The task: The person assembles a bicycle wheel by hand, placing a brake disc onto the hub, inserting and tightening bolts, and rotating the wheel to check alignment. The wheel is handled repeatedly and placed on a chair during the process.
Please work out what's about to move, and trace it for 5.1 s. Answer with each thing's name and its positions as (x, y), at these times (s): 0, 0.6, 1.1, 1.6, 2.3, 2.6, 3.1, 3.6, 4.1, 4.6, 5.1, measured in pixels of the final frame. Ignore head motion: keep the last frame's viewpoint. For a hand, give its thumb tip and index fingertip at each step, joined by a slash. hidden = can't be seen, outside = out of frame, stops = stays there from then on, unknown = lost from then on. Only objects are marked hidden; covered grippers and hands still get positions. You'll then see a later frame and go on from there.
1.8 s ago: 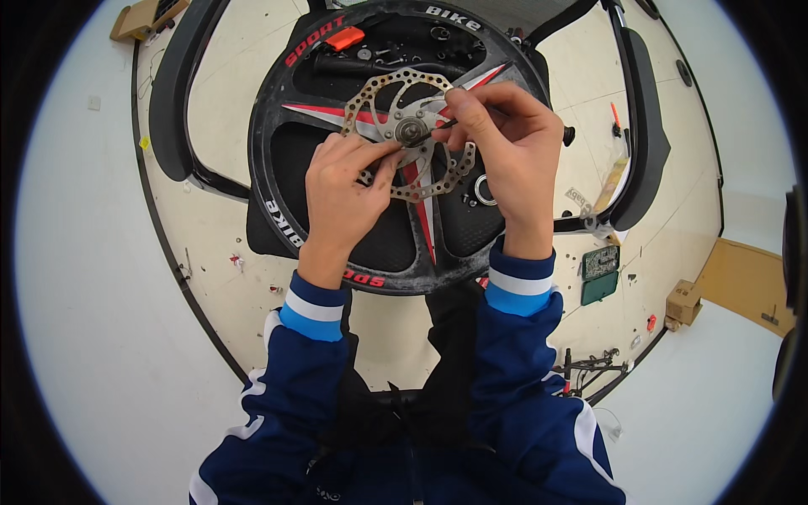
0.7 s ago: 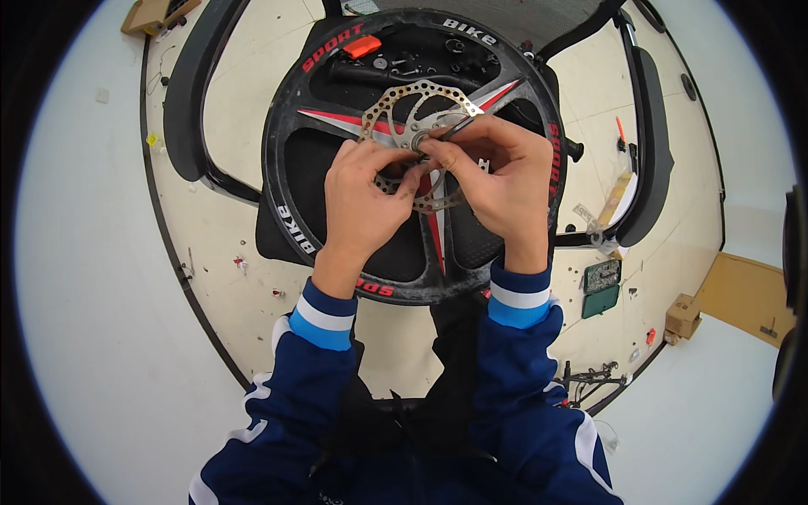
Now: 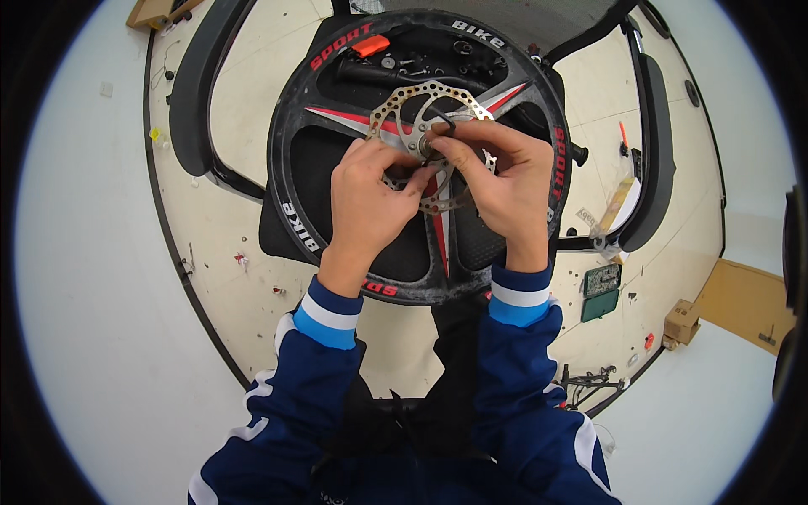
black L-shaped hex key: (444, 130) (455, 132) (459, 138) (458, 139) (456, 138) (455, 137) (455, 143) (443, 143) (440, 143) (434, 140) (449, 132)
left hand: (421, 170)/(414, 157) (423, 169)/(417, 152) (425, 172)/(426, 156) (424, 174)/(425, 158) (421, 176)/(424, 158) (421, 175)/(422, 159) (422, 172)/(422, 157) (424, 172)/(424, 156) (426, 170)/(431, 155) (426, 165)/(435, 145) (421, 159)/(429, 145)
right hand: (443, 143)/(444, 128) (440, 148)/(445, 136) (459, 142)/(461, 129) (451, 144)/(453, 134) unknown

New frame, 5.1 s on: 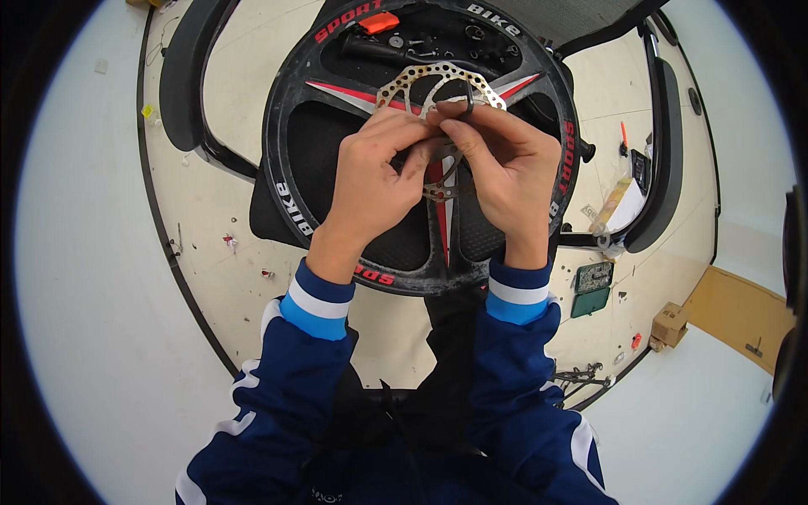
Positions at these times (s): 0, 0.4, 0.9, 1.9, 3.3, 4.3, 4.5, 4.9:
black L-shaped hex key: (460, 115) (463, 118) (465, 111) (494, 121) (519, 132) (514, 122) (507, 122) (505, 124)
left hand: (426, 142)/(435, 127) (434, 144)/(437, 129) (433, 143)/(439, 125) (433, 152)/(436, 134) (433, 155)/(433, 144) (434, 150)/(439, 138) (434, 153)/(442, 142) (432, 154)/(438, 144)
right hand: (450, 129)/(449, 105) (451, 126)/(452, 96) (456, 117)/(479, 71) (544, 98)/(550, 94) (546, 113)/(546, 109) (531, 108)/(534, 102) stops

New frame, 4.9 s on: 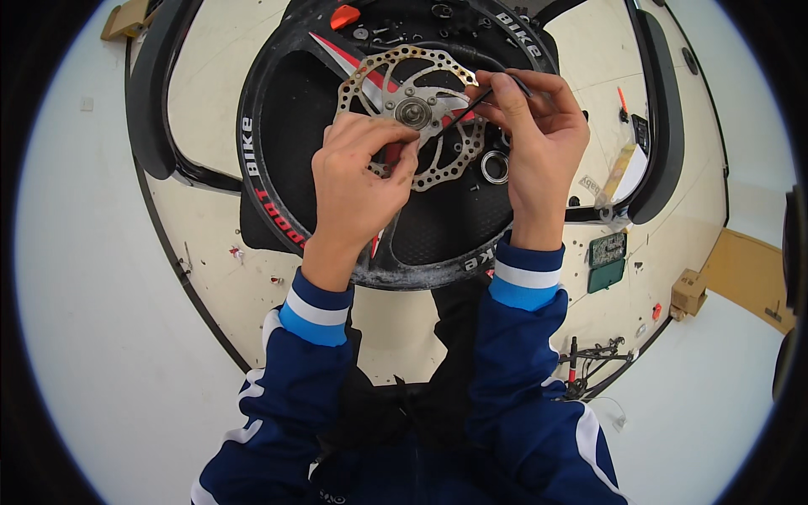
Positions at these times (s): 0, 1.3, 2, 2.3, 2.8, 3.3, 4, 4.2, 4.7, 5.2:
black L-shaped hex key: (477, 102) (436, 106) (450, 106) (445, 103) (451, 102) (448, 105) (443, 115) (436, 108) (429, 108) (420, 115)
left hand: (408, 146)/(411, 134) (410, 145)/(408, 117) (418, 142)/(408, 110) (419, 144)/(410, 111) (413, 144)/(415, 125) stops
right hand: (502, 78)/(502, 72) (426, 121)/(431, 103) (441, 119)/(442, 97) (429, 119)/(435, 103) (425, 117)/(442, 109) (427, 118)/(428, 98) (428, 117)/(426, 88) (432, 121)/(434, 95) (436, 113)/(430, 92) (428, 113)/(420, 83)

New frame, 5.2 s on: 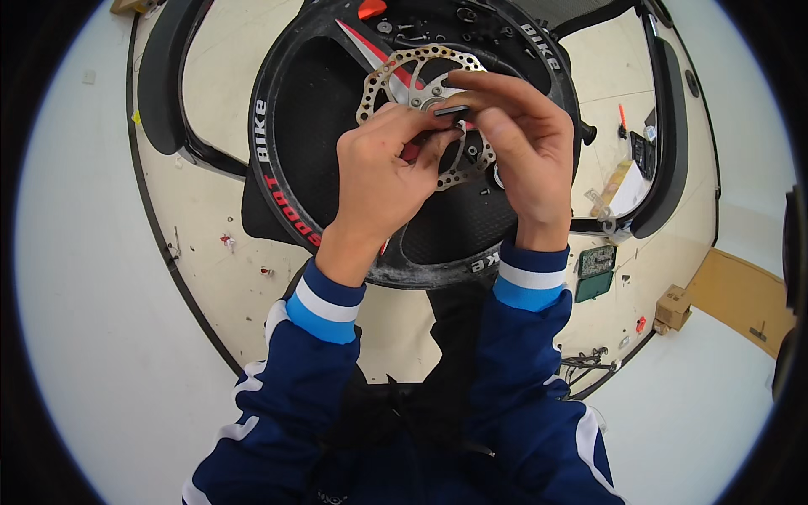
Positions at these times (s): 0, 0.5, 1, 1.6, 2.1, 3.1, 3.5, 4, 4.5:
black L-shaped hex key: (452, 114) (448, 119) (443, 106) (560, 143) (562, 143) (514, 109) (518, 115) stops
small silver rotor bolt: hidden hidden hidden (480, 190) (513, 197) (459, 126) (462, 129) (466, 131) (471, 129)
left hand: (440, 136)/(445, 119) (434, 144)/(431, 130) (441, 139)/(438, 121) (487, 211)/(483, 193) (502, 206)/(503, 197) (454, 135)/(451, 124) (452, 136)/(451, 128) (456, 138)/(455, 129) (462, 134)/(458, 125)
right hand: (467, 113)/(461, 82) (438, 123)/(450, 106) (437, 103)/(452, 100) (596, 113)/(585, 112) (596, 113)/(584, 112) (557, 77)/(549, 78) (550, 81)/(543, 82) (577, 88)/(563, 89) (578, 93)/(562, 91)

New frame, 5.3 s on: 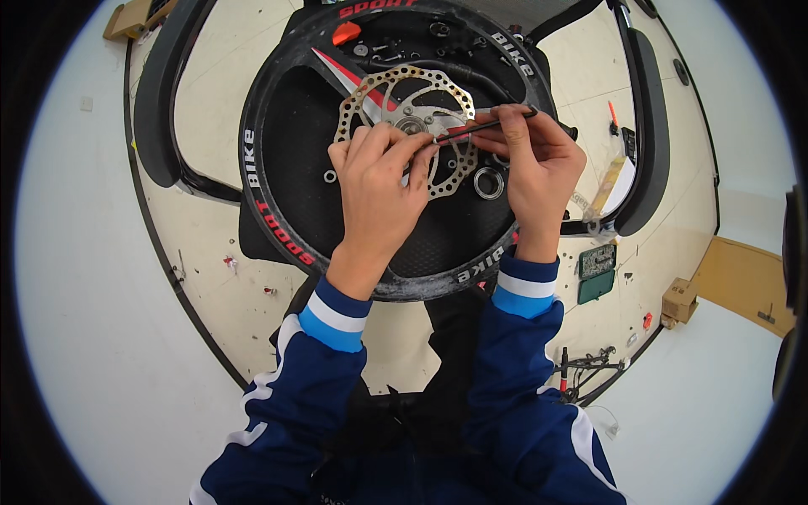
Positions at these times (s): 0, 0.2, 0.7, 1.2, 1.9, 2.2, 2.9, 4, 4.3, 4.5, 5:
black L-shaped hex key: (487, 124) (478, 126) (473, 121) (482, 130) (472, 123) (476, 125) (459, 121) (468, 120) (465, 121) stops
right hand: (504, 109)/(493, 107) (491, 116)/(481, 108) (465, 124)/(468, 113) (450, 127)/(449, 113) (447, 120)/(453, 106) (449, 126)/(452, 109) (439, 130)/(445, 116) (446, 131)/(449, 119) stops

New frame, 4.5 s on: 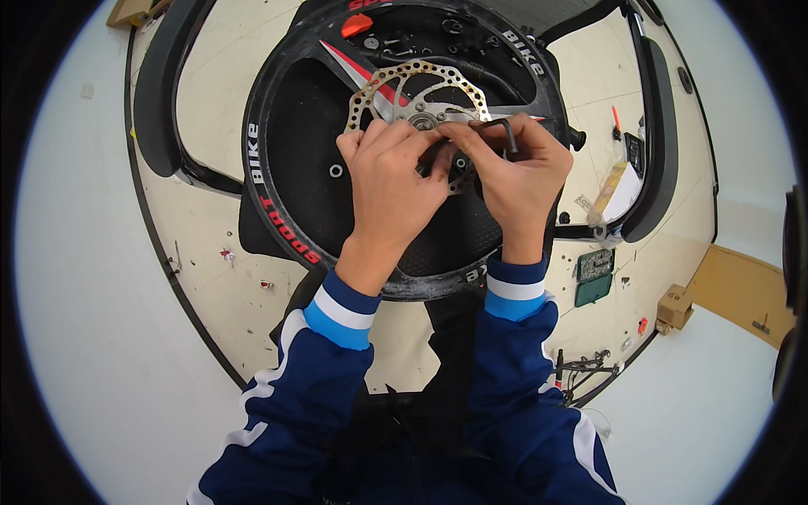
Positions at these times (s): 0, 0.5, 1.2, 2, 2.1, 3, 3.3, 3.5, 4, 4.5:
black L-shaped hex key: (486, 124) (483, 127) (462, 143) (504, 115) (514, 113) (538, 115) stops
small black knob with metal bolt: hidden hidden hidden hidden hidden (393, 49) (384, 41) (397, 73) (384, 71) (388, 69)
left hand: (443, 151)/(441, 141) (441, 150)/(439, 141) (440, 154)/(439, 143) (391, 53)/(383, 45) (388, 34)/(381, 25) (392, 34)/(382, 31) (385, 30)/(369, 34) (389, 61)/(374, 63) (377, 60)/(357, 68) (382, 56)/(361, 60)
right hand: (463, 131)/(468, 118) (465, 132)/(466, 116) (449, 145)/(452, 115) (481, 125)/(486, 118) (492, 122)/(499, 115) (516, 119)/(519, 113) (514, 114)/(515, 110) (517, 117)/(517, 111) stops

